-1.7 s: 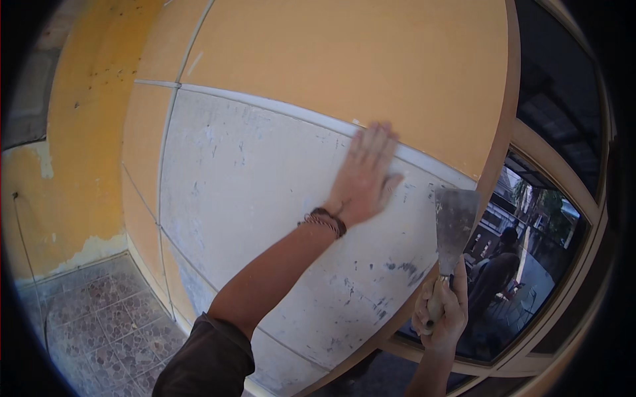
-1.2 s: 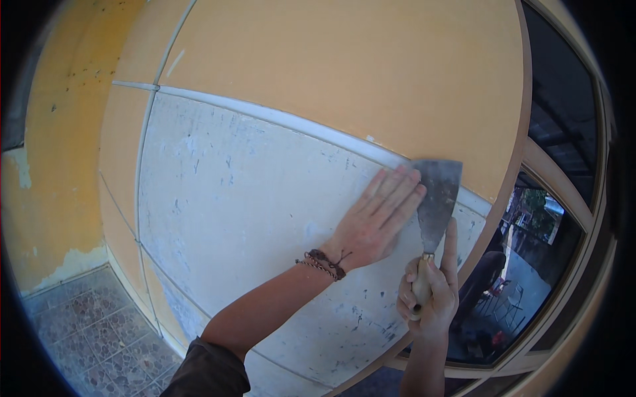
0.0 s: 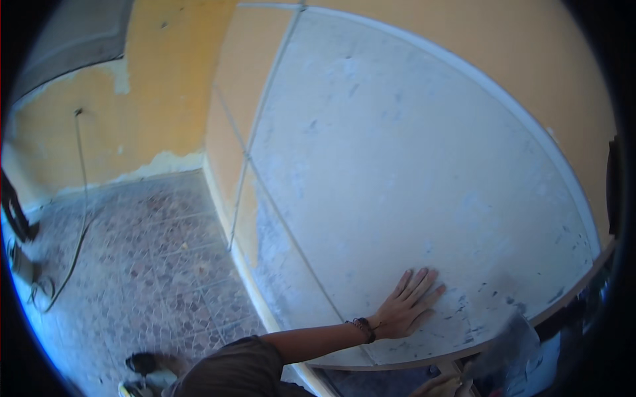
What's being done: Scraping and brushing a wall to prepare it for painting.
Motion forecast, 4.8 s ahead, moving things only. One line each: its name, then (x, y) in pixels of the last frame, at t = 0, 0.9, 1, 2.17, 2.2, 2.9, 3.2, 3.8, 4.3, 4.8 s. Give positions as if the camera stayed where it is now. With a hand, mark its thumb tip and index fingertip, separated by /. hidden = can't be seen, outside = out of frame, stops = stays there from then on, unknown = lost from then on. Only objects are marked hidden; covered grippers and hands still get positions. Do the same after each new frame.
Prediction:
metal paint scraper: (489, 361) outside outside hidden hidden hidden outside outside hidden hidden
left hand: (435, 310)/(446, 281) (356, 384)/(357, 373) outside/(324, 395) outside outside outside outside outside unknown
right hand: (470, 372)/(464, 360) outside outside unknown

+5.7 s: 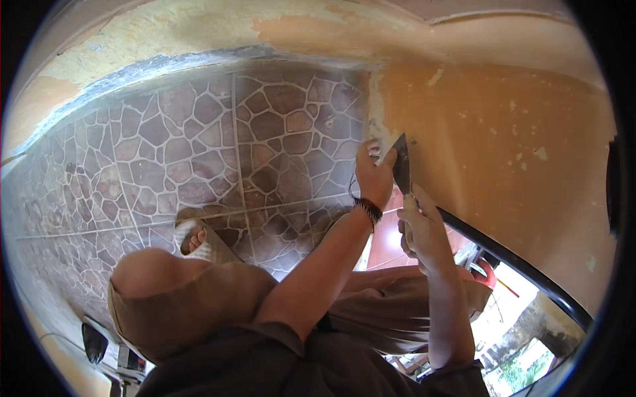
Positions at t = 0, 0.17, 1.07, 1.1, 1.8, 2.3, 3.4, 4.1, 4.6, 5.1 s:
metal paint scraper: (404, 189) (407, 193) (412, 202) (413, 200) (408, 186) (414, 202) (409, 181) (409, 208) (406, 209) (410, 212)
left hand: (394, 152)/(383, 149) (412, 170)/(400, 152) (419, 184)/(406, 164) (421, 184)/(407, 164) (418, 177)/(409, 159) (422, 185)/(413, 162) (418, 165)/(411, 147) (420, 186)/(406, 168) (417, 189)/(409, 186) (420, 191)/(413, 187)
right hand: (405, 212)/(405, 190) (404, 207)/(402, 187) (418, 216)/(408, 202) (420, 215)/(410, 201) (412, 204)/(406, 190) (419, 219)/(413, 202) (410, 190)/(406, 173) (416, 221)/(411, 207) (411, 222)/(405, 208) (415, 223)/(405, 209)

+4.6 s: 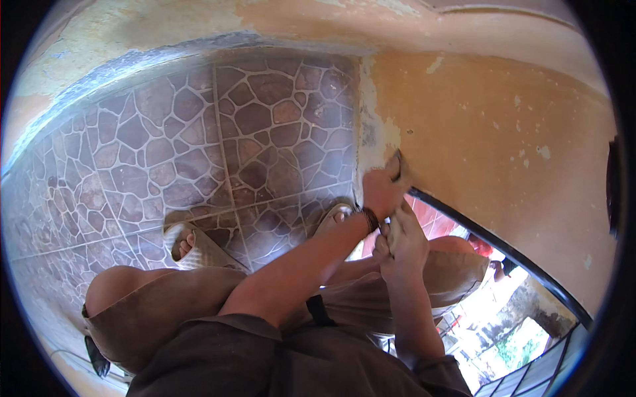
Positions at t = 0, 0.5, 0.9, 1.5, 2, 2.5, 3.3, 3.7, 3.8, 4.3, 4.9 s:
metal paint scraper: (396, 198) (401, 202) (399, 204) (395, 208) (392, 214) (400, 219) (396, 211) (399, 200) (395, 199) stops
left hand: (407, 178)/(398, 174) (410, 180)/(402, 175) (409, 178)/(402, 174) (403, 190)/(398, 180) (402, 197)/(397, 186) (405, 194)/(399, 187) (402, 182)/(392, 185) (406, 179)/(400, 179) (404, 179)/(397, 178) (402, 175)/(394, 168) (402, 171)/(393, 168)
right hand: (403, 213)/(395, 198) (408, 214)/(396, 199) (406, 217)/(396, 200) (403, 226)/(394, 210) (397, 231)/(391, 213) (409, 230)/(399, 213) (406, 219)/(396, 204) (408, 215)/(398, 200) (404, 213)/(393, 199) (400, 210)/(392, 195) (397, 207)/(391, 190)

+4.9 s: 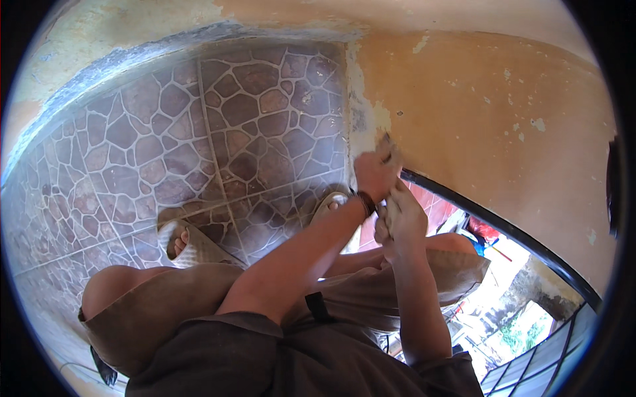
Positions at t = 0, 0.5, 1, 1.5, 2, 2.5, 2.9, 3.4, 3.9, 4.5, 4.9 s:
metal paint scraper: (389, 181) (393, 180) (394, 173) (398, 183) (394, 181) (398, 186) (394, 179) (385, 180) (384, 177) (384, 189) (375, 181)
left hand: (397, 156)/(388, 153) (403, 158)/(395, 157) (402, 157)/(394, 142) (406, 162)/(397, 154) (403, 156)/(394, 160) (405, 155)/(395, 160) (400, 151)/(389, 151) (397, 155)/(387, 156) (394, 155)/(387, 154) (392, 163)/(383, 161) (385, 162)/(377, 159)
right hand: (394, 191)/(387, 175) (403, 194)/(395, 179) (403, 189)/(394, 173) (405, 197)/(396, 181) (401, 189)/(393, 174) (403, 194)/(396, 177) (400, 184)/(391, 171) (394, 191)/(384, 176) (390, 189)/(382, 174) (390, 194)/(382, 181) (383, 191)/(374, 177)

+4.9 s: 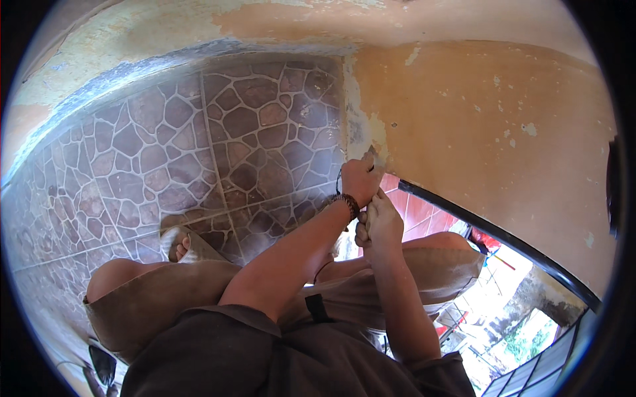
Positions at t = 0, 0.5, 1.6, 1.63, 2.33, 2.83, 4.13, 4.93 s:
metal paint scraper: (372, 191) (382, 200) (382, 192) (384, 194) (382, 191) (371, 180) (370, 181) (381, 196)
left hand: (381, 171)/(374, 168) (387, 178)/(377, 175) (393, 170)/(384, 167) (395, 172)/(385, 168) (388, 167)/(380, 160) (387, 161)/(376, 160) (379, 159)/(373, 157) (389, 173)/(382, 166)
right hand: (379, 200)/(370, 187) (386, 208)/(378, 194) (387, 204)/(382, 189) (388, 204)/(382, 189) (382, 204)/(377, 187) (374, 187)/(367, 174) (372, 185)/(365, 170) (384, 205)/(375, 191)

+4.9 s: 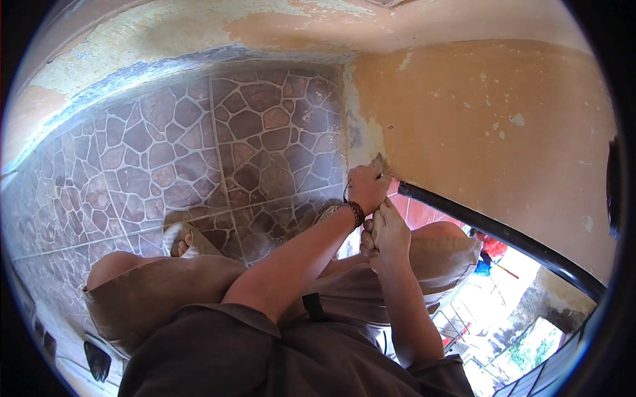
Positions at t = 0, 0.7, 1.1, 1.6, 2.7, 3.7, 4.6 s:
metal paint scraper: (379, 198) (369, 194) (364, 193) (374, 201) (374, 171) (374, 169) (368, 157)
left hand: (386, 176)/(380, 169) (379, 175)/(372, 173) (376, 176)/(369, 172) (379, 184)/(372, 181) (384, 149)/(380, 140) (382, 150)/(377, 132) (375, 139)/(371, 128)
right hand: (381, 205)/(372, 192) (375, 201)/(367, 190) (368, 200)/(361, 188) (379, 209)/(370, 197) (378, 178)/(372, 166) (375, 173)/(367, 176) (370, 158)/(360, 162)

